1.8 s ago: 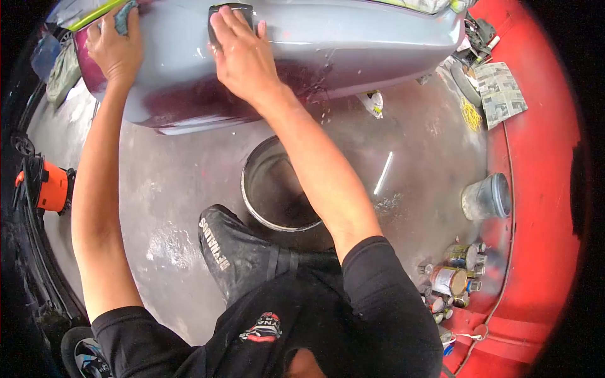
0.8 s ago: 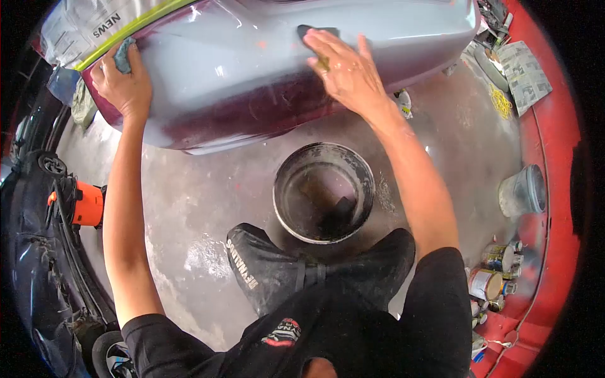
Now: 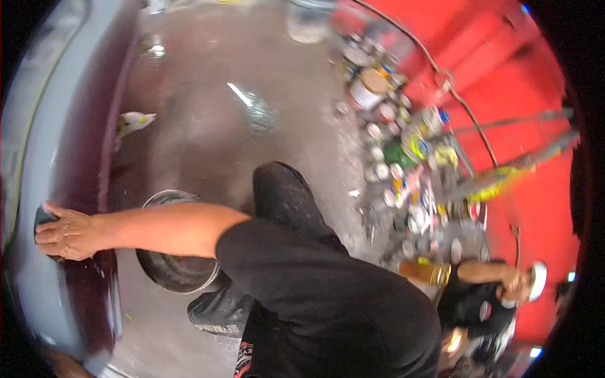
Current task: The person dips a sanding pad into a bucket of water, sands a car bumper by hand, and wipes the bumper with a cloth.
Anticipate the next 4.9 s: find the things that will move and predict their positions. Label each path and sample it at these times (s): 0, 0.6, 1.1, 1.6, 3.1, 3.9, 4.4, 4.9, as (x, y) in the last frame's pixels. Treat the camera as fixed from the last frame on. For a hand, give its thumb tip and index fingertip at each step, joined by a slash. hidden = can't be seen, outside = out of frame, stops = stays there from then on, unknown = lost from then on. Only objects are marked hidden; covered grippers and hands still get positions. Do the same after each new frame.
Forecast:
dark sanding pad: (44, 225) (44, 205) (45, 190) (40, 237) (35, 245) (36, 243) (25, 259) (24, 260)

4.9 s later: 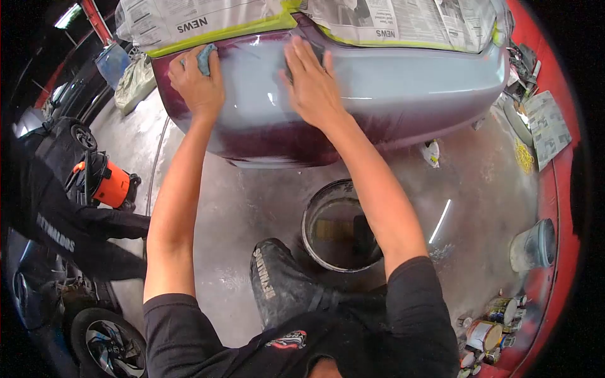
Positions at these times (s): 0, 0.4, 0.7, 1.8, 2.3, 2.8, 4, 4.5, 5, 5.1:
dark sanding pad: (308, 57) (355, 91) (333, 85) (339, 77) (359, 93) (368, 105) (351, 90) (363, 90) (358, 92) (319, 84)
right hand: (282, 77)/(291, 50) (346, 113)/(344, 87) (306, 104)/(313, 84) (315, 87)/(321, 73) (341, 118)/(345, 92) (342, 129)/(351, 105) (326, 104)/(329, 88) (354, 112)/(353, 91) (334, 110)/(338, 87) (304, 103)/(305, 81)

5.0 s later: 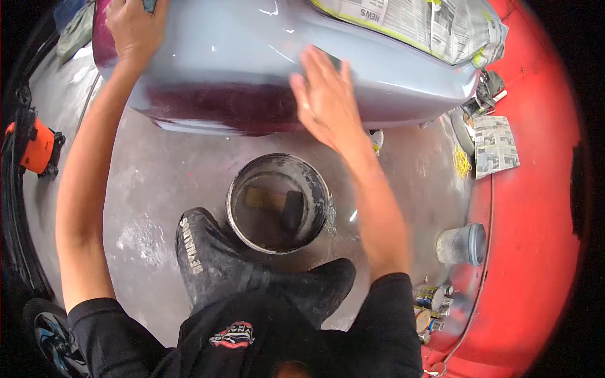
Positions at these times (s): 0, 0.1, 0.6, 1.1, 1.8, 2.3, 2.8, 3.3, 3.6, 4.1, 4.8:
dark sanding pad: (327, 62) (285, 42) (293, 42) (270, 18) (347, 62) (317, 53) (309, 181) (326, 172) (327, 170) (326, 177) (315, 180)
blue cloth: (148, 5) (148, 2) outside outside outside outside (231, 19) (363, 136) (269, 197) (252, 153) (205, 5)
left hand: outside outside outside outside outside outside (244, 22)/(245, 7) (361, 142)/(372, 133) (269, 203)/(268, 197) (267, 206)/(270, 197) (199, 15)/outside
right hand: (294, 76)/(304, 52) (262, 60)/(268, 36) (268, 71)/(273, 39) (240, 53)/(245, 17) (310, 71)/(323, 64) (289, 67)/(299, 48) (297, 188)/(299, 176) (328, 178)/(321, 171) (329, 178)/(324, 171) (327, 180)/(321, 175) (315, 183)/(312, 182)

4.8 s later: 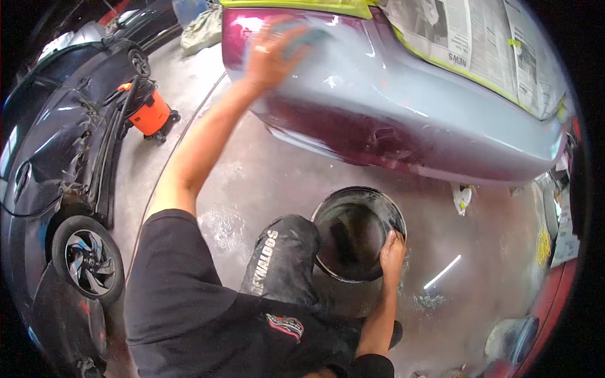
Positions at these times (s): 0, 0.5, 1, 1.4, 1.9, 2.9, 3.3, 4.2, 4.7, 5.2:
dark sanding pad: (394, 230) (353, 212) (365, 212) (398, 110) (386, 115) (394, 95) (411, 104) (417, 106) (433, 114) (466, 127)
blue cloth: (307, 40) (398, 86) (395, 107) (343, 59) (344, 59) (339, 62) (335, 63) (335, 59) stops
left hand: (303, 47)/(307, 27) (397, 104)/(411, 89) (383, 112)/(408, 110) (336, 62)/(355, 50) (332, 57)/(355, 48) (327, 63)/(347, 47) (323, 62)/(342, 47) (323, 66)/(341, 49) (322, 56)/(346, 43) (324, 57)/(348, 45)
right hand: (392, 232)/(391, 231) (345, 215)/(352, 209) (363, 207)/(360, 213) (374, 129)/(384, 103) (355, 128)/(380, 103) (383, 114)/(383, 94) (405, 123)/(407, 105) (391, 122)/(401, 102) (414, 126)/(421, 113) (439, 130)/(445, 110)

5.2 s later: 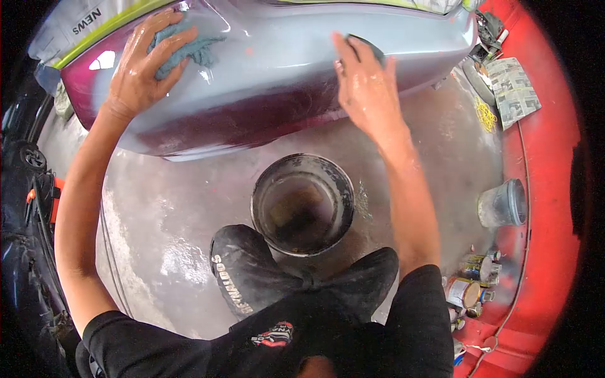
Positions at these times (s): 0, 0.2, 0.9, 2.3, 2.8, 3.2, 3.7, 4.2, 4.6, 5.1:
dark sanding pad: (363, 50) (305, 51) (245, 49) (298, 56) (244, 48) (278, 58) (240, 50) (289, 48) (263, 54) (248, 57)
blue cloth: (185, 50) (188, 50) (179, 48) (178, 48) (175, 49) (177, 47) (181, 49) (179, 47) (176, 47) (172, 51)
left hand: (174, 56)/(192, 30) (177, 56)/(193, 30) (174, 54)/(184, 27) (173, 54)/(185, 28) (169, 56)/(184, 30) (171, 54)/(184, 28) (174, 54)/(187, 29) (171, 55)/(185, 29) (170, 58)/(184, 30) (167, 56)/(180, 28)
right hand: (334, 66)/(332, 42) (284, 77)/(274, 50) (224, 88)/(231, 57) (273, 81)/(283, 60) (226, 85)/(237, 64) (250, 84)/(264, 61) (219, 79)/(229, 67) (263, 76)/(256, 51) (236, 93)/(245, 59) (221, 87)/(238, 61)

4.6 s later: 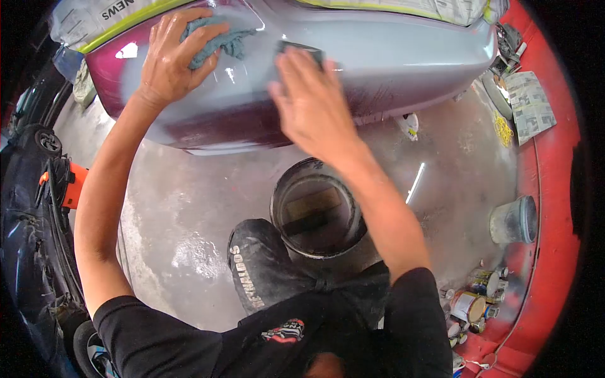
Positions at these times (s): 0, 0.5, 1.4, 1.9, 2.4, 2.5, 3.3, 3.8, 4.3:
dark sanding pad: (301, 56) (287, 57) (315, 50) (353, 64) (308, 56) (291, 54) (329, 71) (349, 66) (286, 57)
right hand: (273, 90)/(283, 59) (260, 82)/(276, 59) (288, 74)/(284, 47) (321, 85)/(337, 58) (275, 80)/(290, 63) (270, 82)/(281, 57) (292, 102)/(311, 70) (327, 92)/(343, 62) (268, 88)/(275, 53)

